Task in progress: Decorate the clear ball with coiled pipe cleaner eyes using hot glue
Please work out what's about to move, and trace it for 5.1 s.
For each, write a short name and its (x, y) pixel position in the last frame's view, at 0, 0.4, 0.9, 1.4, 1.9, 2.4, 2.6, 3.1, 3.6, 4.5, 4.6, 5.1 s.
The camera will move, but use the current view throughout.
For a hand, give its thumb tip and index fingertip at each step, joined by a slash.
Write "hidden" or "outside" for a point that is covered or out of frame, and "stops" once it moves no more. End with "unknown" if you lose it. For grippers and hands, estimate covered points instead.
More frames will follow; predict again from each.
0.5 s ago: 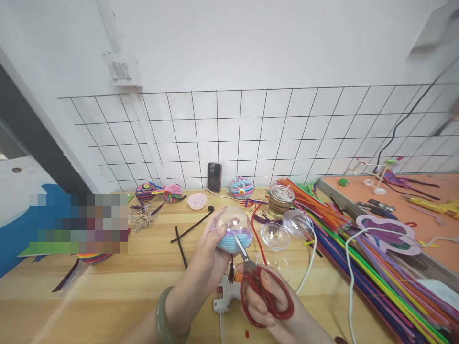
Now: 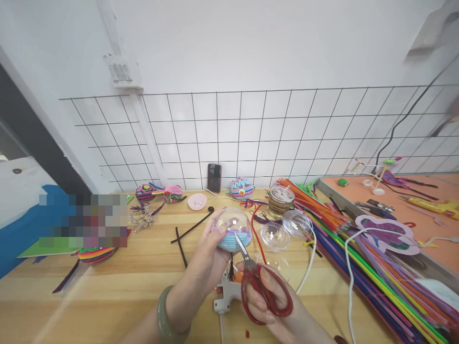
clear ball wrapped in blue and purple pipe cleaners: (233, 229) (233, 230) (231, 229) (228, 227) (227, 229) (228, 229) (228, 229) (210, 218) (225, 232) (241, 239) (242, 234) (235, 237)
red-handled scissors: (257, 277) (257, 278) (255, 278) (255, 281) (256, 276) (255, 276) (254, 274) (309, 255) (309, 277) (304, 309) stops
left hand: (227, 224)/(224, 208) (227, 226)/(224, 208) (227, 225)/(223, 208) (224, 222)/(221, 207) (227, 224)/(223, 210) (227, 226)/(223, 210) (227, 224)/(222, 208) (210, 213)/(206, 197) (237, 247)/(208, 195) (241, 273)/(220, 204) (237, 264)/(227, 212) (222, 231)/(228, 226)
right hand: (261, 271)/(240, 277) (260, 272)/(241, 279) (258, 271)/(238, 275) (256, 275)/(237, 274) (256, 266)/(238, 270) (255, 268)/(238, 267) (254, 268)/(236, 269) (299, 251)/(297, 242) (303, 263)/(301, 263) (253, 268)/(249, 211) (253, 257)/(250, 207) (242, 261)/(243, 220)

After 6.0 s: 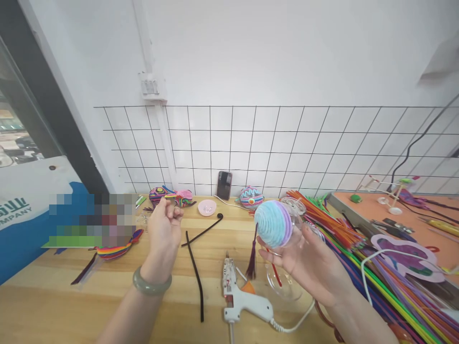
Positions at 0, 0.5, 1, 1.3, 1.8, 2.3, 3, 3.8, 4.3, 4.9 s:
clear ball wrapped in blue and purple pipe cleaners: (277, 226) (272, 225) (259, 241) (252, 239) (255, 244) (256, 245) (255, 239) stops
left hand: (168, 197)/(167, 204) (204, 202)/(206, 215) (270, 273)/(249, 217) (257, 266)/(241, 211) (258, 272)/(249, 223) (255, 265)/(249, 220) (242, 233)/(250, 216) (259, 254)/(252, 219) (259, 255)/(253, 219) (263, 261)/(253, 217)
right hand: (299, 220)/(272, 211) (278, 240)/(283, 208) (261, 263)/(275, 227) (265, 263)/(273, 221) (270, 265)/(264, 236) (270, 268)/(272, 227) (264, 261)/(267, 220) (266, 259)/(267, 218) (266, 257)/(265, 218) (263, 261)/(267, 216)

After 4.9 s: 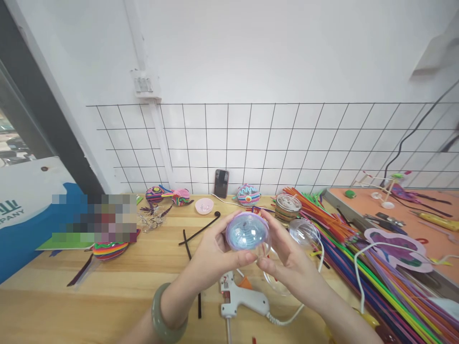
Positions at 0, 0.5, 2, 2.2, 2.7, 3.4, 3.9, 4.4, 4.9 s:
clear ball wrapped in blue and purple pipe cleaners: (248, 236) (248, 235) (250, 236) (250, 236) (249, 235) (213, 211) (216, 212) (220, 214) (213, 215)
left hand: (256, 257)/(248, 215) (263, 263)/(243, 210) (259, 253)/(250, 215) (260, 254)/(251, 216) (258, 251)/(247, 213) (218, 210)/(211, 197) (223, 214)/(218, 200) (227, 218)/(210, 197) (221, 216)/(206, 201)
right hand: (257, 257)/(262, 213) (268, 256)/(262, 219) (263, 245)/(258, 216) (262, 245)/(257, 217) (268, 242)/(261, 213) (292, 222)/(293, 232) (265, 257)/(268, 267) (266, 252)/(272, 265) (263, 258)/(266, 269)

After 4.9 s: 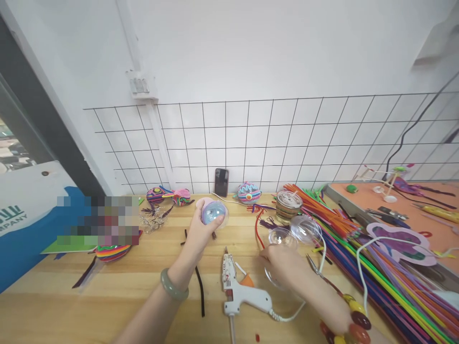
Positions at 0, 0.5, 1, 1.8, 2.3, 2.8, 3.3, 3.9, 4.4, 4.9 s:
clear ball wrapped in blue and purple pipe cleaners: (214, 214) (217, 220) (215, 226) stops
orange pipe cleaner: hidden hidden hidden hidden hidden (312, 197) (331, 157) (228, 202) (190, 215) (192, 229)
left hand: (222, 215)/(207, 200) (224, 226)/(213, 205) (222, 232)/(217, 216) (213, 210)/(211, 219) (219, 212)/(217, 215) (221, 213)/(219, 218) (228, 219)/(226, 224) (247, 236)/(251, 234) (227, 218)/(232, 227) (238, 227)/(241, 225)
right hand: (265, 255)/(268, 267) (269, 252)/(273, 267) (270, 254)/(272, 267) (349, 215)/(350, 223) (341, 217)/(341, 216) (321, 210)/(324, 205) (315, 184)/(317, 181) (270, 231)/(267, 236) (251, 239)/(245, 238) (261, 232)/(254, 231)

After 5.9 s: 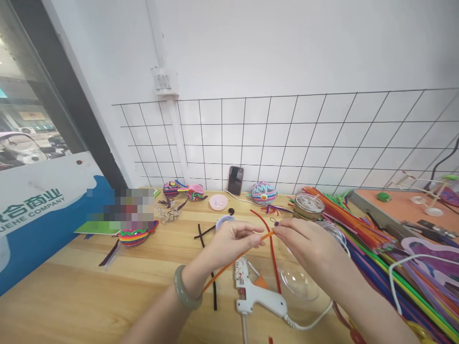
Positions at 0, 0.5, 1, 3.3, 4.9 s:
orange pipe cleaner: (231, 262) (220, 267) (222, 249) (241, 194) (236, 197)
rainbow ornament with green eyes: (133, 236) (133, 236) (133, 236) (136, 231) (134, 220)
left hand: (262, 238)/(266, 232) (202, 197)/(200, 193) (205, 194)/(202, 189) (142, 231)/(121, 216) (150, 225)/(116, 218)
right hand: (286, 237)/(274, 234) (286, 237)/(273, 234) (283, 233)/(270, 233) (290, 231)/(288, 228) (285, 234)/(282, 231)

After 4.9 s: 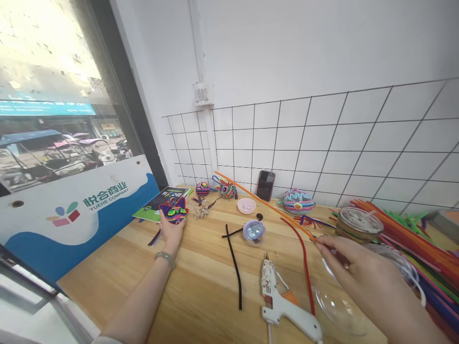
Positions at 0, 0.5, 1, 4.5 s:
orange pipe cleaner: (265, 203) (264, 204) (261, 204) (275, 188)
rainbow ornament with green eyes: (174, 212) (182, 217) (190, 222) (215, 214)
right hand: (322, 249)/(318, 245) (321, 251)/(316, 245) (320, 252)/(315, 247) (354, 251)/(341, 244)

